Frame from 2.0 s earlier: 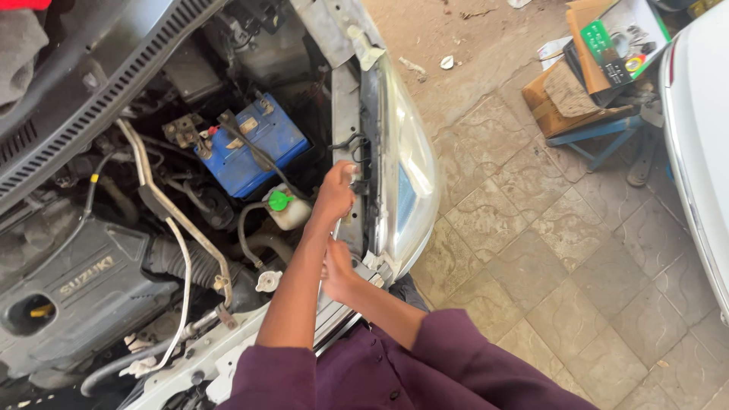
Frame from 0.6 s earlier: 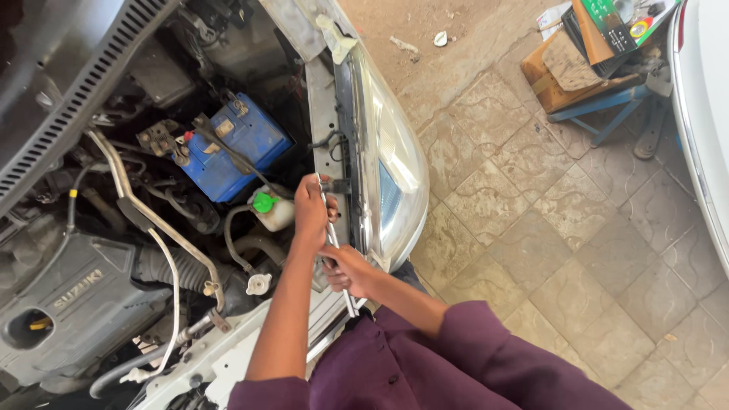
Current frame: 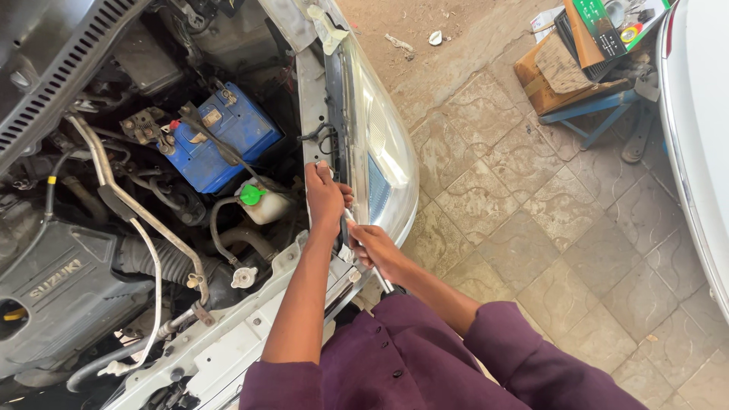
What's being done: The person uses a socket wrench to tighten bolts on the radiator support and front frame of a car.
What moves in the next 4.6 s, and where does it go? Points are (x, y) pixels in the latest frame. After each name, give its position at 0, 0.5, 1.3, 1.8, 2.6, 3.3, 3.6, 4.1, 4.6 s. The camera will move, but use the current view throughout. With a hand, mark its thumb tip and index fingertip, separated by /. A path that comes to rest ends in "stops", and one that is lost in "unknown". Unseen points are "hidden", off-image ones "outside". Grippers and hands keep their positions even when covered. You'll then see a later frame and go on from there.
slim chrome socket wrench: (357, 230) (350, 230) (337, 236) (350, 231) (346, 230) (340, 230) (345, 230) (345, 227) (336, 230)
left hand: (322, 162)/(332, 173) (332, 175)/(335, 167) (314, 162)/(326, 173) (315, 161)/(332, 170) (316, 162)/(331, 173) (322, 160)/(336, 162) (323, 161)/(338, 162) (309, 165)/(324, 165) (323, 160)/(332, 159)
right hand: (351, 221)/(356, 246) (341, 228)/(342, 249) (334, 222)/(339, 251) (346, 219)/(357, 246) (343, 220)/(350, 248) (337, 220)/(341, 247) (340, 218)/(345, 247) (338, 218)/(349, 244) (334, 221)/(327, 243)

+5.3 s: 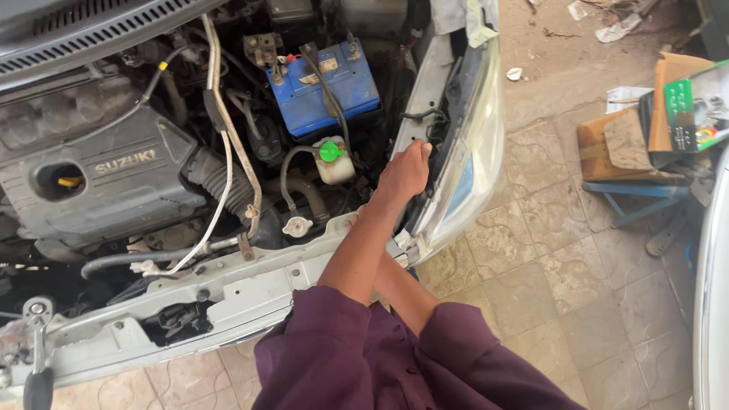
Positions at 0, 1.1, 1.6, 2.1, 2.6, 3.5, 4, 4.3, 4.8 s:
slim chrome socket wrench: (387, 205) (379, 213) (350, 271) (319, 293) (318, 280) (316, 263) (313, 259) (312, 256) (311, 254)
left hand: (427, 144)/(424, 152) (406, 139)/(416, 141) (295, 236)/(302, 235) (258, 271)/(266, 266) (260, 273)/(265, 261) (238, 253)/(242, 245) (273, 240)/(266, 232) (272, 251)/(270, 247) (270, 245)/(272, 247)
right hand: (375, 202)/(360, 215) (390, 202)/(371, 216) (347, 281)/(358, 291) (317, 304)/(331, 308) (327, 292)/(334, 285) (322, 271)/(327, 265) (311, 273)/(310, 260) (313, 264)/(312, 253) (310, 262)/(314, 251)

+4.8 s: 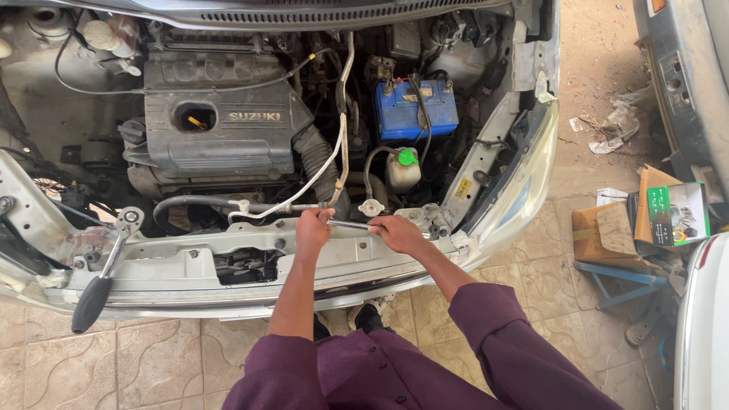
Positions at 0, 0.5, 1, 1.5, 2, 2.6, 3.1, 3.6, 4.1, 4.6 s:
slim chrome socket wrench: (367, 227) (367, 222) (371, 225) (371, 231) (373, 212) (372, 224) (373, 228) (371, 232) (365, 216) (351, 211)
left hand: (333, 210)/(330, 216) (326, 205)/(333, 219) (328, 204)/(335, 216) (332, 203)/(335, 210) (337, 226)/(332, 213) (330, 213)/(332, 207) (328, 216)/(330, 211) (328, 209)/(331, 205) (315, 207)/(322, 195) (302, 217)/(306, 205)
right hand: (370, 229)/(370, 225) (366, 226)/(376, 225) (367, 226)/(383, 228) (366, 228)/(380, 231) (368, 214)/(383, 213) (367, 227)/(380, 227) (363, 227)/(382, 231) (357, 230)/(378, 236) (356, 217)/(373, 222) (343, 213)/(362, 215)

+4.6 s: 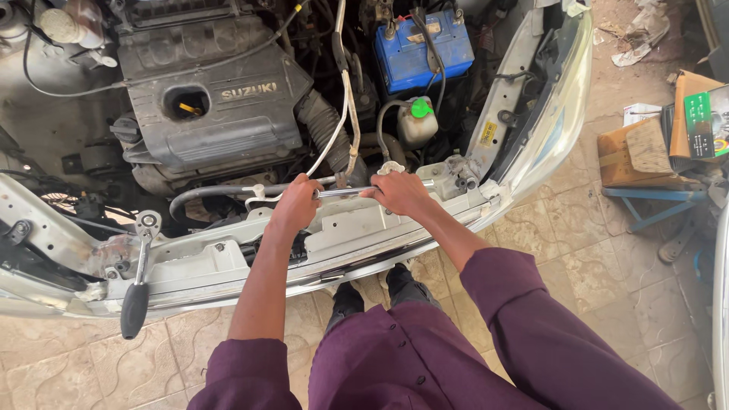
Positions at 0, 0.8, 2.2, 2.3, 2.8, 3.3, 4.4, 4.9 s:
slim chrome socket wrench: (369, 189) (363, 174) (366, 192) (366, 194) (371, 199) (380, 167) (375, 162) (373, 163)
left hand: (319, 204)/(321, 191) (318, 207)/(318, 192) (320, 207)/(322, 196) (322, 207)/(324, 195) (324, 203)/(325, 192) (342, 192)/(337, 179) (341, 192)/(336, 184) (340, 195)/(334, 187)
right hand: (361, 194)/(381, 192) (358, 182)/(373, 177) (355, 197)/(376, 195) (354, 197)/(373, 196) (355, 201)/(378, 203) (372, 175)/(389, 167) (368, 172)/(382, 162) (370, 169)/(378, 164)

